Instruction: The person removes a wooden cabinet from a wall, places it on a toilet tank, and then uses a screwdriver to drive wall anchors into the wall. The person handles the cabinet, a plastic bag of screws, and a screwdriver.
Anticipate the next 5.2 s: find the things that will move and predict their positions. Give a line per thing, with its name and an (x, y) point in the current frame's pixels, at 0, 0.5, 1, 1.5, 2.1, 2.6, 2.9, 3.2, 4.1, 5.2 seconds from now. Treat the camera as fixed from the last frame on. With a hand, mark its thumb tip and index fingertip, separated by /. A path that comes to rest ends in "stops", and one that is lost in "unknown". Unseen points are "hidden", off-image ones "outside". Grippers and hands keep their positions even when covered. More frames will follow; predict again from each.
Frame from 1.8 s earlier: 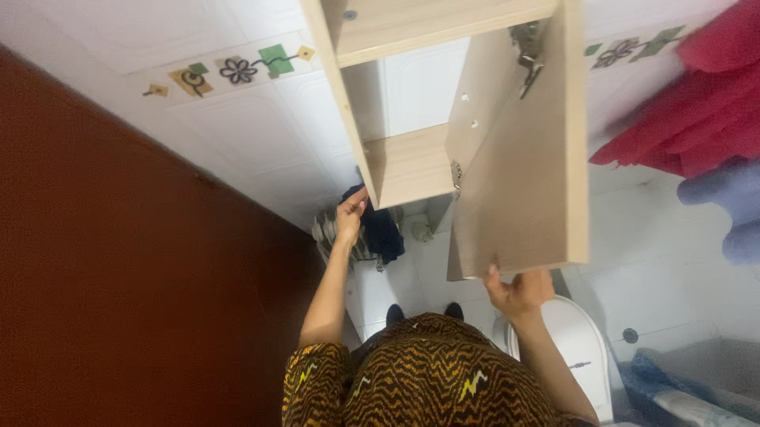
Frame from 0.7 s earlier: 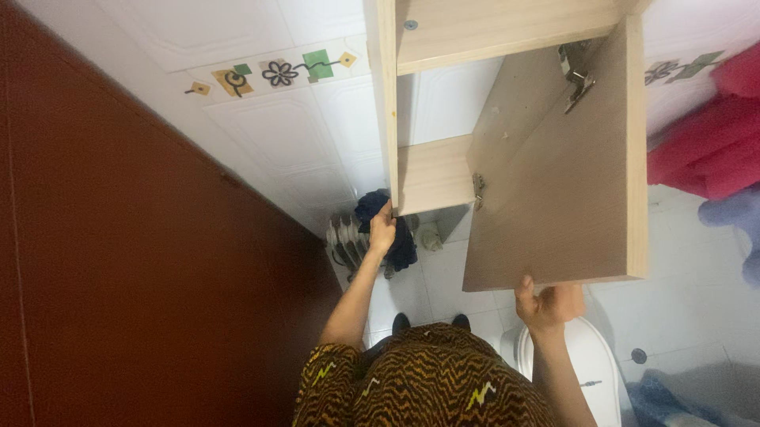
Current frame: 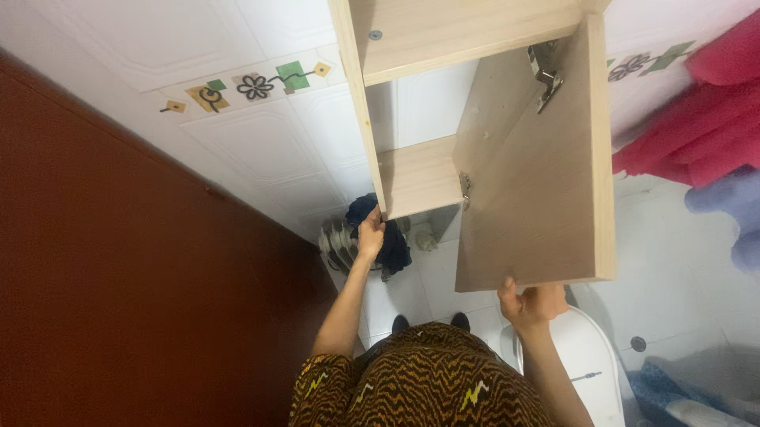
light wooden cabinet with hinged door: (451, 107) (454, 94) (448, 81) (453, 79) (450, 72) (454, 70) (453, 70) (468, 67) (456, 80) (404, 52)
left hand: (383, 224)/(380, 201) (384, 221)/(380, 199) (382, 207)/(379, 201) (369, 206)/(388, 204) (366, 204)/(382, 199) (370, 206)/(380, 200) (377, 207)/(380, 201) (392, 213)/(378, 202) (386, 208)/(381, 204) (387, 184)/(360, 173)
right hand: (508, 270)/(520, 265) (531, 295)/(633, 263) (474, 265)/(501, 217) (384, 200)/(410, 154) (363, 143)/(377, 89) (357, 123)/(371, 63) (355, 122)/(371, 61) (357, 115)/(377, 61) (348, 130)/(368, 78) (532, 151)/(578, 109)

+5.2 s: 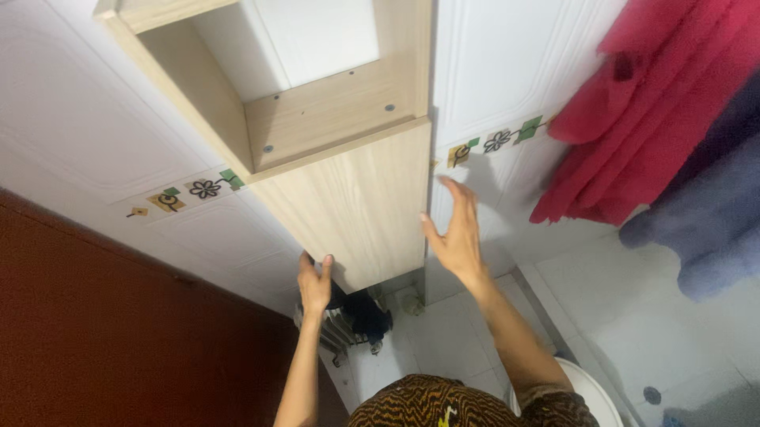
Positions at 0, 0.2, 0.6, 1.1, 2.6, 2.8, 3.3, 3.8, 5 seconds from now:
light wooden cabinet with hinged door: (332, 148) (319, 144) (309, 154) (296, 158) (321, 152) (327, 155) (333, 145) (331, 131) (333, 134)
left hand: (330, 256)/(309, 249) (325, 253)/(304, 247) (324, 251)/(313, 256) (321, 254)/(313, 261) (323, 250)/(316, 255) (326, 251)/(314, 254) (327, 256)/(314, 265) (273, 197)/(246, 161) (327, 216)/(287, 188)
right hand: (424, 217)/(447, 181) (412, 212)/(434, 180) (410, 211)/(426, 204) (409, 214)/(419, 200) (412, 210)/(423, 204) (415, 207)/(424, 204) (414, 212)/(428, 207) (312, 189)/(316, 145) (318, 206)/(321, 168)

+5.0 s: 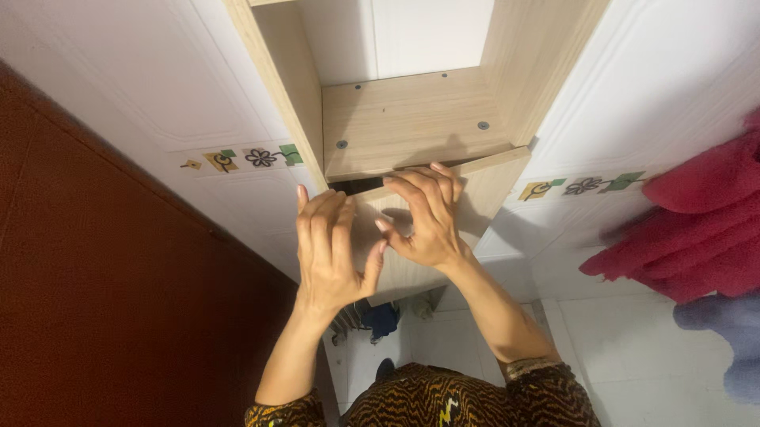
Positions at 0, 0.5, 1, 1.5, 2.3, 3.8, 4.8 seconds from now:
left hand: (386, 237)/(353, 198) (364, 226)/(358, 207) (328, 175)/(282, 126) (320, 137)/(306, 121) (315, 131)/(302, 115) (308, 129)/(303, 126) (281, 218)/(295, 165)
right hand: (376, 219)/(391, 180) (372, 229)/(396, 191) (371, 221)/(395, 190) (374, 227)/(396, 195) (361, 223)/(387, 185) (545, 340)/(500, 301) (378, 261)/(394, 222)

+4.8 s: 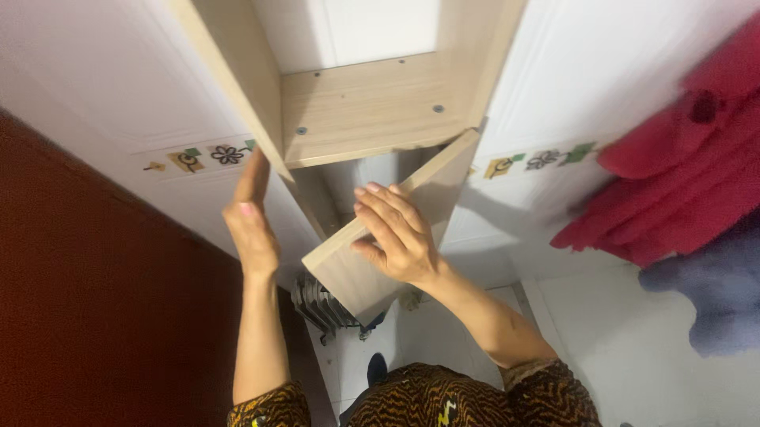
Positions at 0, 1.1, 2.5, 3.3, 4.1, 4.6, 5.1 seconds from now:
light wooden cabinet with hinged door: (374, 136) (332, 94) (433, 144) (610, 54) outside outside outside
left hand: (245, 203)/(259, 154) (298, 119)/(252, 85) (297, 244)/(286, 235) (366, 229)/(331, 177) (566, 356)/(562, 346) (576, 346)/(580, 332) (586, 354)/(594, 339)
right hand: (349, 242)/(361, 203) outside (522, 196)/(551, 143) (677, 233)/(612, 179) outside outside outside

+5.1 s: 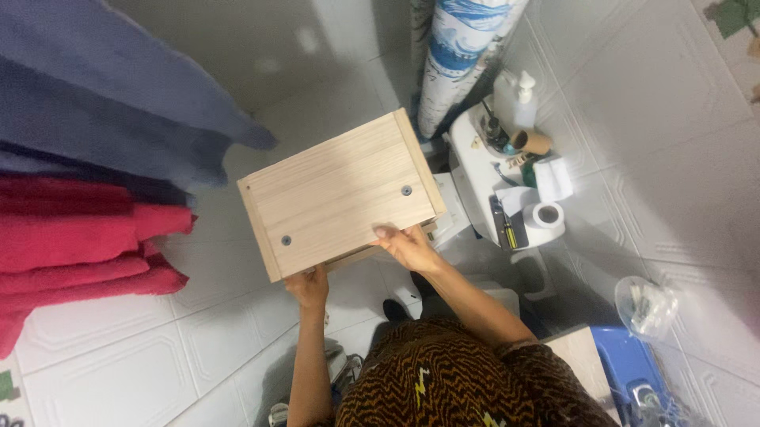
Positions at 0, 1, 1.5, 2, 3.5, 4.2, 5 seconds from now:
clear plastic bag of screws: (650, 307) (650, 307) (650, 307) (663, 321) (424, 236) (374, 183) (366, 172)
left hand: (316, 254)/(302, 251) (328, 263)/(302, 255) (428, 286)/(425, 276) (552, 303)/(553, 292) (406, 278)/(407, 256) (319, 221)/(318, 211) (320, 201)/(321, 197)
right hand: (380, 232)/(371, 220) (487, 340)/(504, 331) (634, 322)/(681, 331) (657, 330)/(661, 338) (446, 239)/(460, 223) (419, 195)/(419, 195) (349, 219)/(336, 200)

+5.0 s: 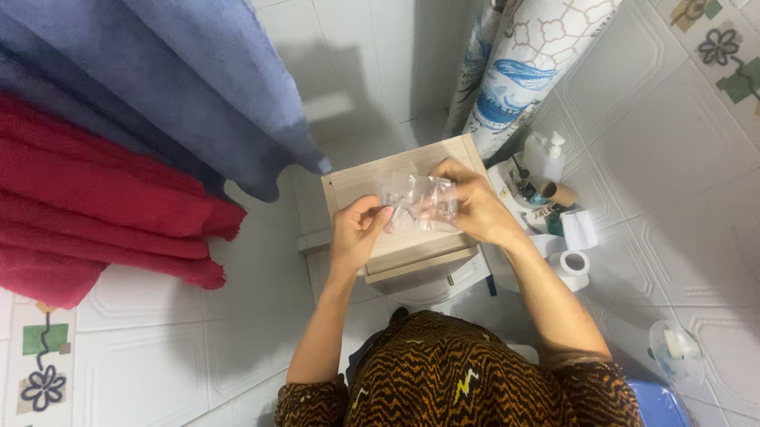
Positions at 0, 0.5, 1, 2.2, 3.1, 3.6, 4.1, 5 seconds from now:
clear plastic bag of screws: (417, 202) (414, 201) (420, 199) (382, 211) stops
small dark screw: hidden hidden hidden (360, 323) outside outside outside (430, 367)
left hand: (391, 210)/(391, 208) (397, 212)/(397, 206) (392, 213)/(393, 206) (363, 326)/(354, 318) outside outside outside (419, 371)/(421, 363)
right hand: (425, 223)/(417, 204) (415, 222)/(416, 206) (426, 218)/(426, 201) (376, 324)/(359, 319) outside outside outside (437, 377)/(444, 363)

